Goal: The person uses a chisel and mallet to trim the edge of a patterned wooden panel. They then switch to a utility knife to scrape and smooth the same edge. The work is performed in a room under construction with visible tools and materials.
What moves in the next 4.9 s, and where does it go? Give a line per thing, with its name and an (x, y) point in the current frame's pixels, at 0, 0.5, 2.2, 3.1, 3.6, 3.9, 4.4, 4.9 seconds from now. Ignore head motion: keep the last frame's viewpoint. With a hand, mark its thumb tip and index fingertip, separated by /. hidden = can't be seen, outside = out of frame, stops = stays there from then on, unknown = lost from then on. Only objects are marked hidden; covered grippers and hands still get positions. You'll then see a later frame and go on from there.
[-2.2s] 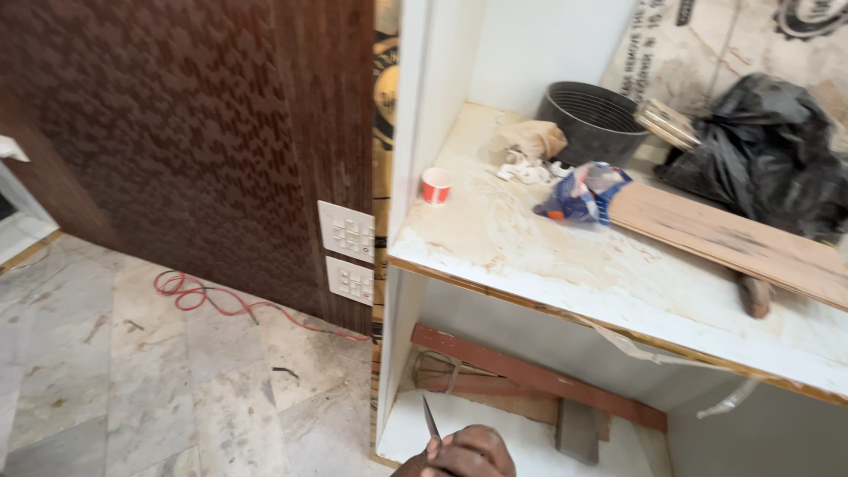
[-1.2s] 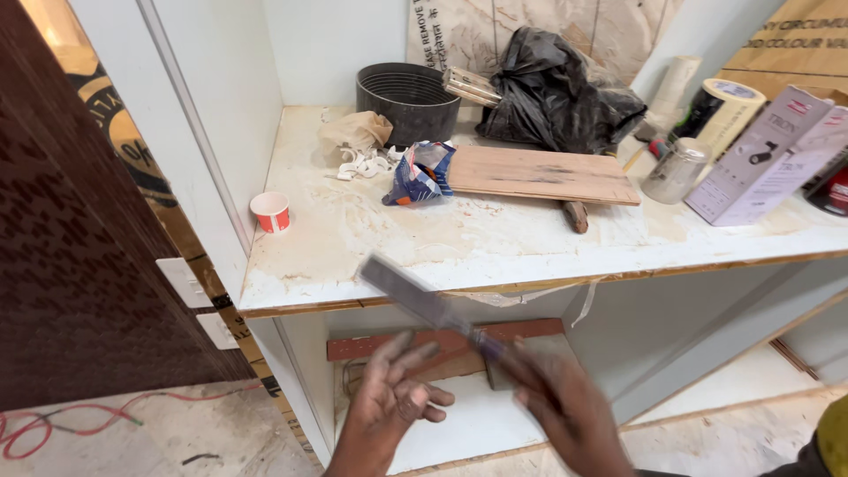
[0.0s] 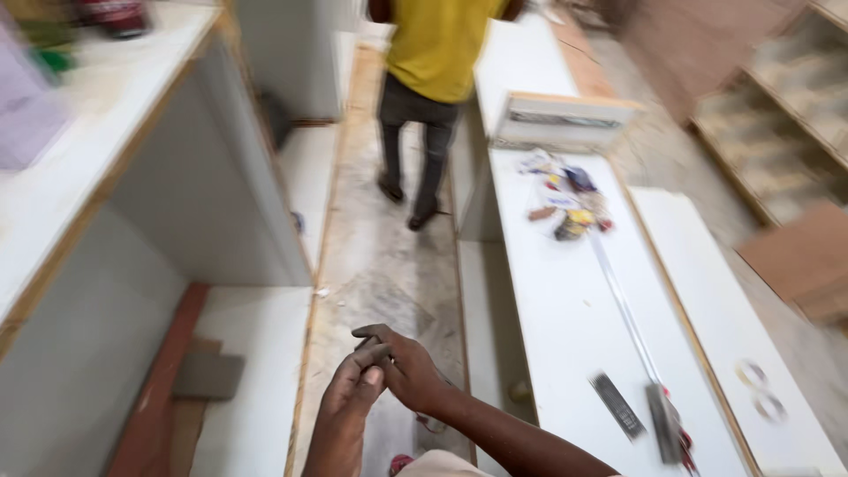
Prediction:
left hand: (373, 371)/(386, 347) (479, 360)/(483, 362) (416, 242)/(385, 243) outside unknown
right hand: (373, 353)/(360, 338) (468, 365)/(471, 358) (436, 221)/(433, 210) outside unknown

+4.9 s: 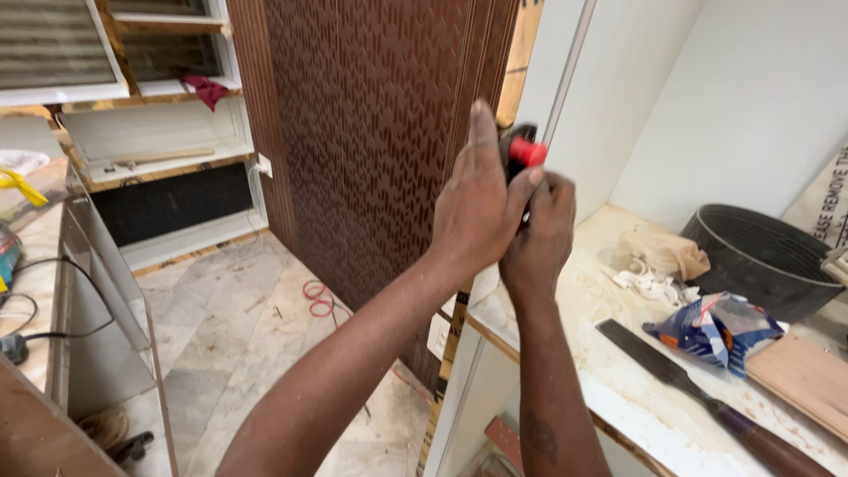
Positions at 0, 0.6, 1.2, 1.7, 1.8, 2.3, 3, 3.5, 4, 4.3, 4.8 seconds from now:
red and black hand plane: (519, 179) (516, 150) outside (517, 128) (525, 100) (556, 31) outside outside outside outside outside
left hand: (539, 168)/(471, 103) (532, 150)/(457, 89) (554, 43)/outside (456, 174)/(477, 150) (467, 185)/(496, 170) (489, 95)/(525, 84) (476, 21)/(514, 1) (493, 37)/(518, 17) (492, 54)/(519, 36) stops
right hand: (517, 187)/(529, 166) (505, 154)/(563, 107) (525, 31)/outside (500, 124)/(553, 66) (509, 87)/(540, 31) (540, 20)/outside outside outside outside outside outside

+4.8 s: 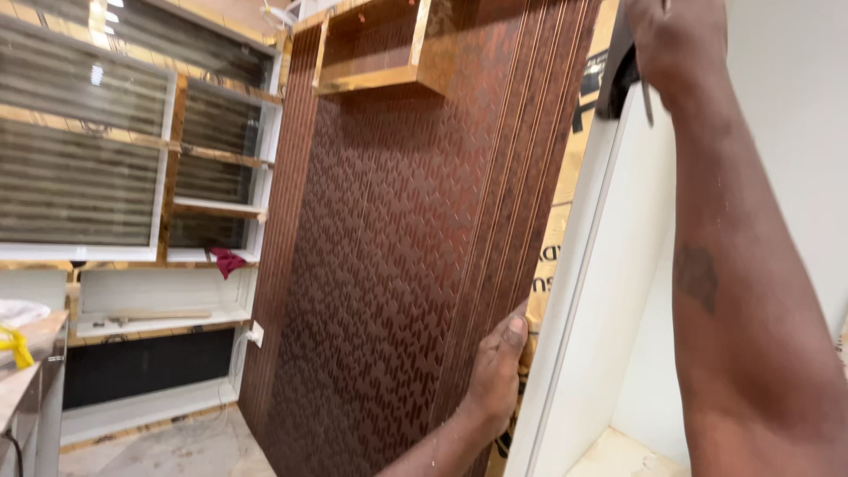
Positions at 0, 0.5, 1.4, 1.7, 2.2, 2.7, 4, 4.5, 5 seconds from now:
red and black hand plane: (621, 53) (556, 344) (575, 300) (573, 297) (561, 343) (575, 317) (588, 360) (579, 318) (563, 334)
left hand: (521, 316)/(541, 299) (502, 309)/(546, 309) (512, 342)/(540, 329) (515, 346)/(542, 333) (518, 343)/(543, 331) (525, 359)/(535, 351) (611, 339)/(579, 277) (591, 286)/(586, 270) (585, 316)/(559, 266)
right hand: outside/(641, 16) (545, 337)/(567, 290) (566, 288)/(584, 252) (566, 288)/(580, 257) (546, 331)/(569, 290) (591, 289)/(602, 268) (580, 389)/(635, 340) (574, 322)/(640, 304) (580, 322)/(636, 306)

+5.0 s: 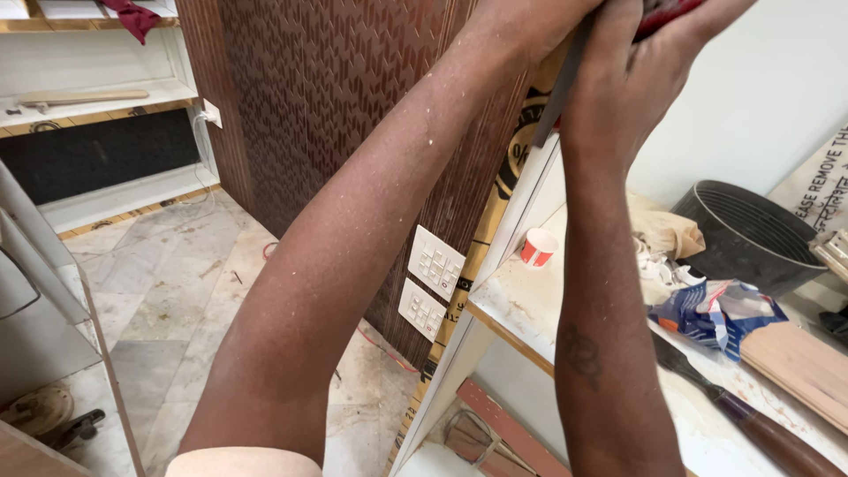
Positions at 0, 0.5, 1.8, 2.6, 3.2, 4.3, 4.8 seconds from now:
red and black hand plane: (583, 53) (526, 221) (551, 159) (525, 224) (531, 205) (531, 213) (536, 210)
left hand: (622, 18)/outside (541, 192)/(487, 90) (558, 116)/(507, 28) (527, 177)/(486, 97) (532, 162)/(500, 73) (536, 163)/(499, 76) (545, 160)/(509, 70)
right hand: (617, 23)/outside (537, 217)/(572, 189) (574, 164)/(595, 140) (550, 212)/(573, 189) (551, 198)/(574, 174) (555, 202)/(578, 177) (562, 200)/(584, 176)

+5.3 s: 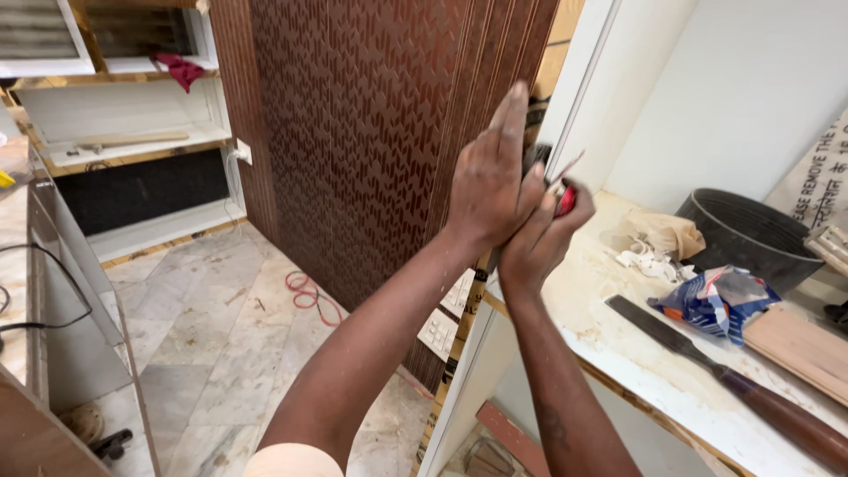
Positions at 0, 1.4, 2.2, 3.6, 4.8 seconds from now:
red and black hand plane: (538, 199) (559, 167) (539, 215) (570, 132) (528, 237)
left hand: (537, 158)/(513, 81) (547, 135)/(529, 50) (537, 175)/(519, 99) (559, 109)/(546, 17) (526, 210)/(518, 141)
right hand: (558, 188)/(575, 170) (571, 166)/(591, 151) (557, 206)/(577, 188) (581, 140)/(601, 124) (546, 233)/(561, 218)

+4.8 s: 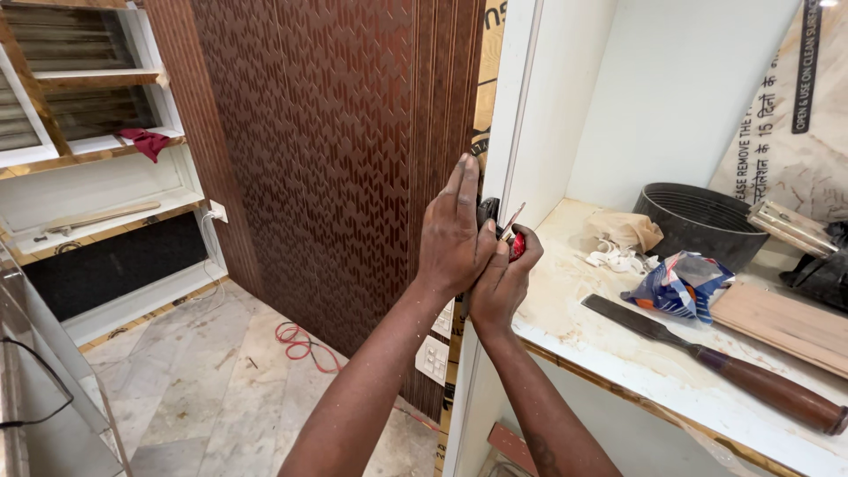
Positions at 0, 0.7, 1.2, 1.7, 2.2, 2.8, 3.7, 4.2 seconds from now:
red and black hand plane: (493, 249) (528, 464) outside (536, 249) (515, 66) (491, 180) (494, 195) (493, 103)
left hand: (486, 224)/(466, 163) (474, 265)/(454, 255) (476, 248)/(452, 264) (475, 169)/(424, 136) (528, 23)/outside (489, 152)/(440, 83) (492, 162)/(444, 98) (487, 90)/(424, 25)
right hand: (509, 243)/(522, 226) (582, 427)/(581, 393) (487, 458)/(485, 438) (562, 252)/(562, 230) (535, 49)/(556, 34) (503, 172)/(523, 157) (506, 183)/(523, 169) (509, 108)/(527, 91)

